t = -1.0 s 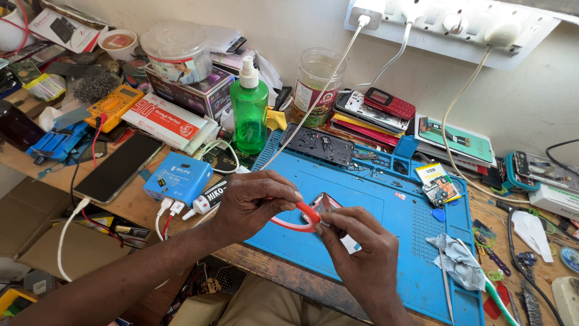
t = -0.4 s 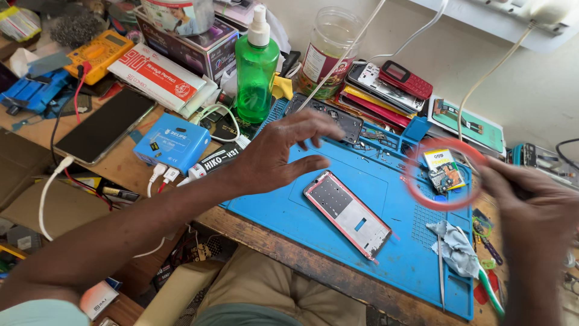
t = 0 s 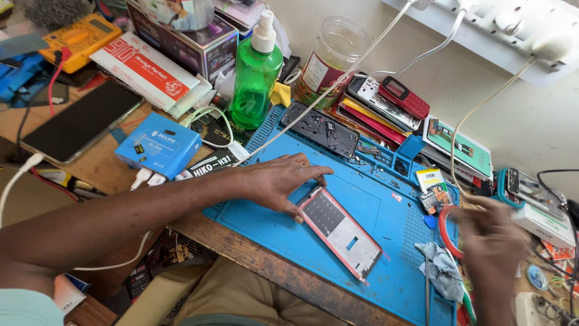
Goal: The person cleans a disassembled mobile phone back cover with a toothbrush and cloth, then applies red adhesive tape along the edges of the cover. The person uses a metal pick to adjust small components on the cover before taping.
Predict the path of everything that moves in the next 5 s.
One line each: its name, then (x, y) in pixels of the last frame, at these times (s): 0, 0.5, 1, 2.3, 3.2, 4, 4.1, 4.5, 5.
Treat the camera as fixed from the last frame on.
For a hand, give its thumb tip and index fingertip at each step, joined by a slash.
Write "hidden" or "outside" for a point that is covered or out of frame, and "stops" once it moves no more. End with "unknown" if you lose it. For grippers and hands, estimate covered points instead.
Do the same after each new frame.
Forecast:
small metal blade: (470, 207) (331, 198) (325, 197) (323, 198) (324, 199) (327, 209) (327, 211) (327, 209) (322, 199)
left hand: (297, 226)/(332, 170) (319, 189)/(323, 188) (321, 192)/(320, 189) (323, 192)/(321, 188) (319, 195)/(322, 188) (321, 194)/(319, 189) (320, 195)/(320, 189) (317, 192)/(321, 185) (314, 192)/(319, 189)
right hand: (453, 214)/(460, 202) (338, 203)/(337, 195) (333, 203)/(332, 197) (332, 204)/(326, 192) (333, 207)/(330, 201) (337, 212)/(336, 206) (334, 217)/(334, 211) (331, 216)/(332, 211) (331, 205)/(328, 196)

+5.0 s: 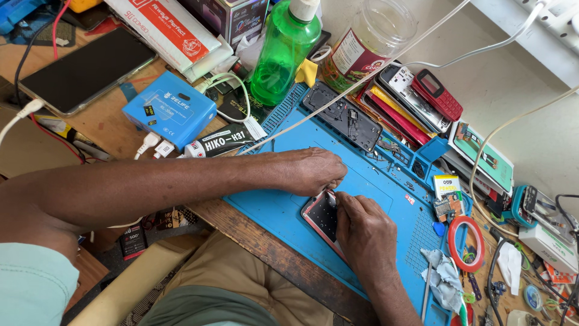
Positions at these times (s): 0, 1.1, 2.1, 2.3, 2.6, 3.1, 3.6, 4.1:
small metal blade: (332, 197) (331, 198) (333, 197) (371, 208) (375, 233) (381, 273) (395, 275) (381, 270)
left hand: (323, 187)/(329, 184) (326, 189)/(330, 182) (330, 182)/(332, 179) (328, 167)/(329, 167) (312, 154)/(316, 151) (320, 156)/(312, 150) (311, 152)/(314, 149) (304, 198)/(341, 184)
right hand: (341, 204)/(339, 195) (339, 207)/(335, 191) (345, 204)/(342, 196) (374, 217)/(376, 212) (365, 251)/(367, 243) (387, 278)/(389, 274) (400, 279)/(401, 275) (385, 277)/(389, 273)

